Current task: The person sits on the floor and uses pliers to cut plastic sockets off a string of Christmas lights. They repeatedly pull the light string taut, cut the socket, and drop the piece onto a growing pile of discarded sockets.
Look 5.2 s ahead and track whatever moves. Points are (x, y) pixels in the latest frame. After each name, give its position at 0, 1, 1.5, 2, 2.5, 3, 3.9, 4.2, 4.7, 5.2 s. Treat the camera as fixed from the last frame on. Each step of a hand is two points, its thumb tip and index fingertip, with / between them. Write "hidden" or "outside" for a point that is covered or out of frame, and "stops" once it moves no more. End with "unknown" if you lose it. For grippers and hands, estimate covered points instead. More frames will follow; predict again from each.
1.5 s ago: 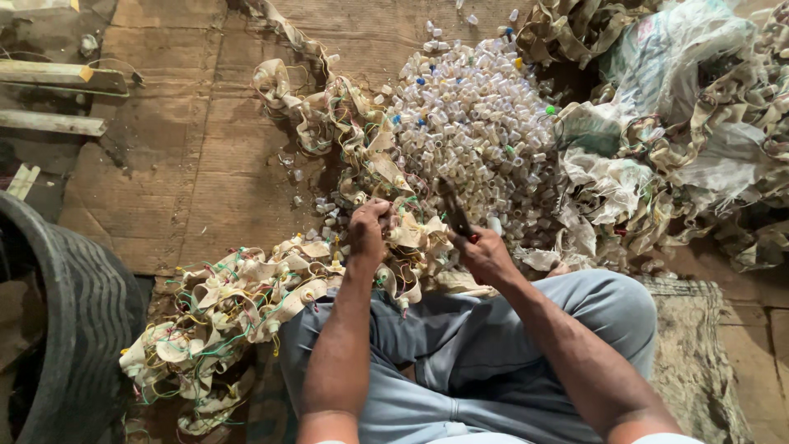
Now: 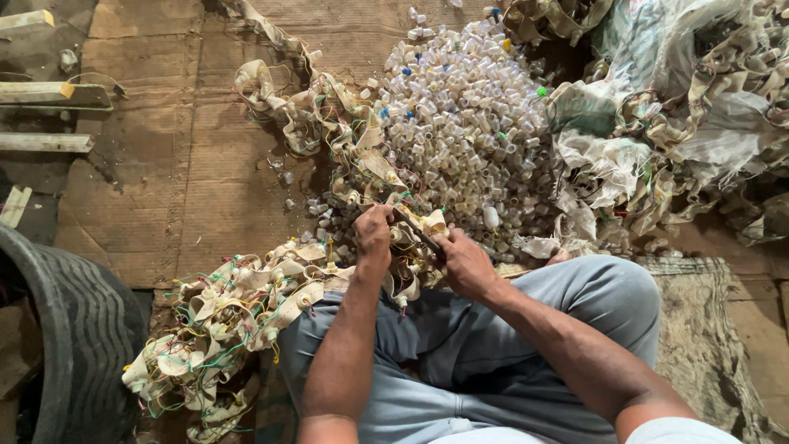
red-handled pliers: (423, 237) (423, 238) (450, 220) (448, 214) (424, 206) (464, 200) (471, 223) (456, 195) (451, 194) (465, 201)
Christmas light string on beige fabric strip: (388, 222) (391, 221) (379, 222) (372, 229) (366, 220) (391, 209) (395, 217) (408, 221) stops
left hand: (386, 209)/(391, 219) (394, 208)/(398, 220) (361, 197)/(363, 196) (375, 218)/(363, 229) (360, 199)/(364, 213) (390, 201)/(402, 210) (401, 208)/(401, 200) (418, 227)/(415, 214) (424, 229)/(429, 212) (434, 218)/(434, 212)
right hand: (429, 254)/(431, 241) (435, 257)/(421, 245) (440, 224)/(449, 239) (439, 218)/(438, 225) (423, 223)/(419, 220) (453, 202)/(451, 201) (452, 227)/(450, 231) (435, 224)/(446, 201) (445, 216)/(445, 202) (448, 214)/(454, 207)

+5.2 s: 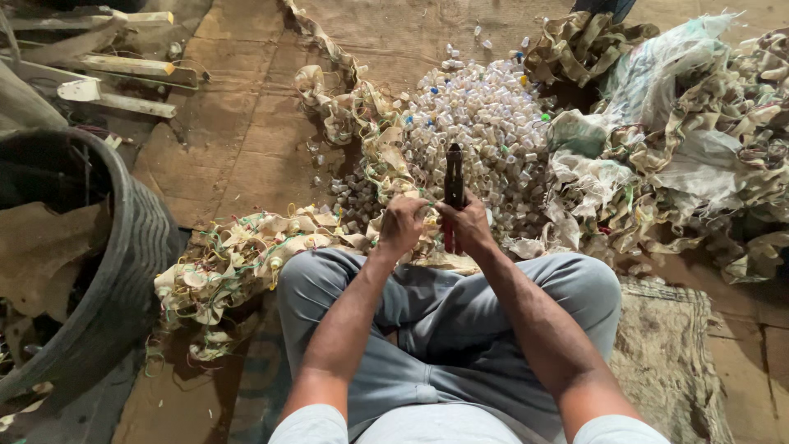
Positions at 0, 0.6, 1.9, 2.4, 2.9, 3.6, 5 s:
red-handled pliers: (454, 194) (446, 210) (435, 226) (423, 224) (425, 218) (450, 211) (442, 204)
Christmas light string on beige fabric strip: (404, 200) (390, 193) (393, 189) (397, 190) (398, 190) (395, 192) (401, 201)
left hand: (426, 206)/(427, 202) (403, 187)/(399, 184) (404, 190)/(405, 184) (402, 194)/(400, 183) (403, 197)/(402, 183) (401, 189)/(400, 184) (410, 204)/(407, 197)
right hand: (437, 202)/(444, 199) (441, 211)/(439, 218) (449, 246)/(438, 232) (435, 259)/(424, 225) (433, 252)/(424, 213) (443, 222)/(444, 234) (434, 216)/(436, 218)

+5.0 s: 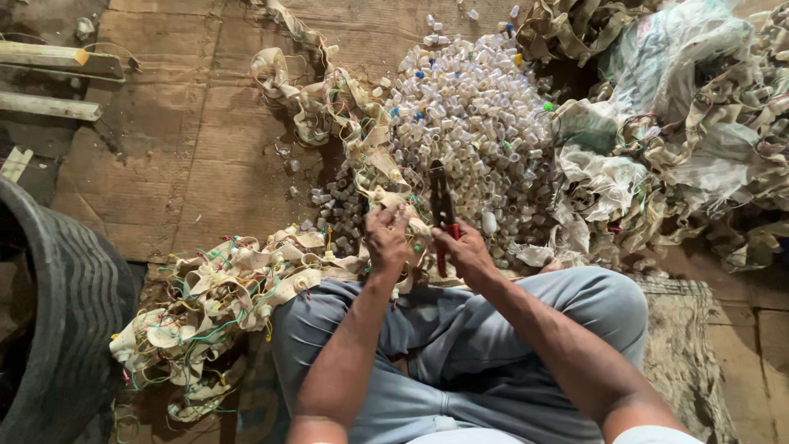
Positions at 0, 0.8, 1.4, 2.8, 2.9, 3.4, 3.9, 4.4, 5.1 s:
red-handled pliers: (443, 213) (454, 190) (464, 194) (432, 234) (433, 233) (449, 227) (445, 213) (437, 181) (446, 177)
Christmas light string on beige fabric strip: (393, 210) (414, 211) (416, 213) (393, 204) (393, 203) (394, 212) (397, 210) (408, 211) (397, 201)
left hand: (404, 213)/(399, 204) (436, 233)/(434, 213) (434, 222)/(434, 215) (392, 220)/(403, 207) (395, 219)/(404, 208) (392, 202)/(396, 200) (395, 206)/(396, 201) (423, 227)/(422, 221) (411, 212)/(406, 201)
right hand: (435, 230)/(435, 229) (438, 223)/(447, 203) (450, 212)/(457, 206) (442, 263)/(435, 241) (438, 263)/(435, 240) (444, 236)/(446, 246) (437, 233)/(439, 230) (421, 205)/(428, 195) (429, 208)/(440, 196)

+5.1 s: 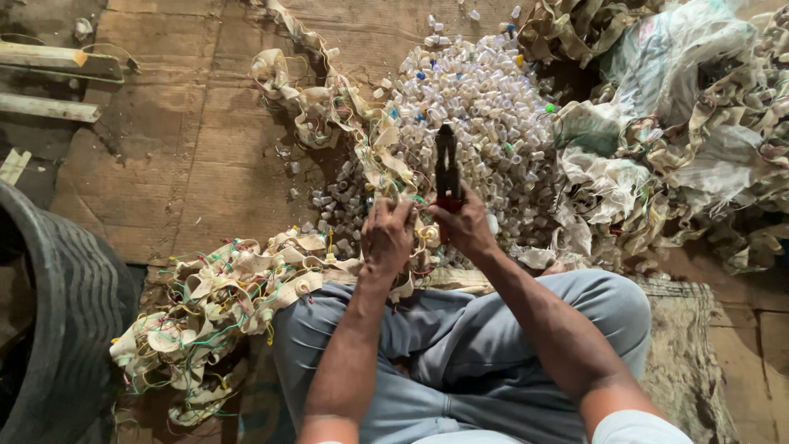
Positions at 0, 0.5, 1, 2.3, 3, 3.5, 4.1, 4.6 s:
red-handled pliers: (448, 179) (453, 184) (435, 223) (430, 229) (441, 223) (453, 209) (416, 179) (420, 180)
Christmas light string on beige fabric strip: (397, 202) (402, 203) (392, 205) (391, 204) (377, 215) (378, 211) (382, 208) (384, 209)
left hand: (412, 214)/(407, 203) (417, 211)/(418, 206) (398, 201)/(392, 196) (393, 209)/(398, 201) (357, 195)/(361, 221) (372, 200)/(370, 190) (384, 220)/(391, 202) (379, 198)/(381, 201)
right hand: (430, 210)/(441, 198) (437, 203)/(442, 194) (439, 241)/(439, 241) (435, 246)/(435, 237) (437, 229)/(441, 234) (452, 216)/(442, 209) (399, 186)/(405, 187) (400, 198)/(412, 187)

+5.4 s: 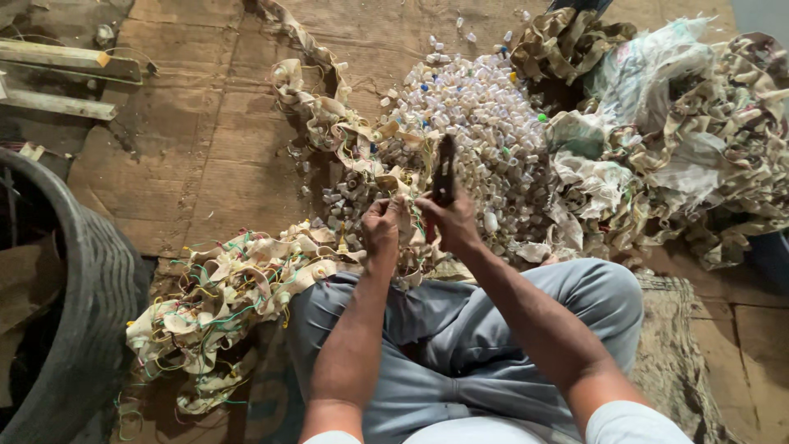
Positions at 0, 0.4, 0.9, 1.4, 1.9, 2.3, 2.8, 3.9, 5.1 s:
red-handled pliers: (444, 185) (449, 193) (465, 202) (460, 201) (469, 216) (445, 225) (428, 232) (429, 231) (449, 199)
left hand: (399, 196)/(402, 202) (412, 220)/(397, 197) (438, 228)/(436, 219) (427, 215)/(423, 217) (408, 202)/(405, 201) (395, 196)/(392, 191) (402, 201)/(398, 197) (406, 203)/(404, 199) (374, 204)/(383, 207)
right hand: (420, 201)/(432, 190) (429, 214)/(438, 191) (450, 223)/(457, 203) (449, 207)/(452, 205) (452, 230)/(443, 232) (441, 264)/(433, 251) (444, 266)/(431, 258) (425, 256)/(433, 261) (434, 219)/(434, 215)

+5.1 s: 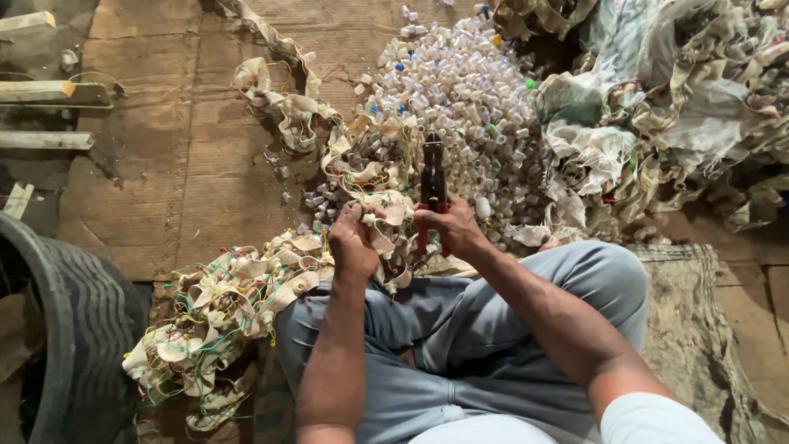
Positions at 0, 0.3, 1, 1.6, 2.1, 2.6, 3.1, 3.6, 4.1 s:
red-handled pliers: (433, 190) (435, 185) (441, 182) (420, 232) (414, 230) (418, 232) (421, 235) (418, 238) (423, 232)
Christmas light string on beige fabric strip: (383, 217) (392, 213) (388, 209) (367, 208) stops
left hand: (353, 206)/(364, 207) (400, 220)/(386, 196) (399, 210)/(402, 206) (373, 202)/(371, 199) (381, 208)/(380, 207) (379, 211)/(383, 217) (377, 215)/(383, 208) (380, 205)/(386, 202) (372, 201)/(371, 193)
right hand: (418, 214)/(419, 208) (418, 216)/(426, 203) (429, 199)/(431, 192) (429, 244)/(430, 247) (423, 246)/(426, 243) (426, 246)/(419, 228) (424, 248)/(419, 234) (407, 246)/(416, 257) (414, 240)/(423, 250)

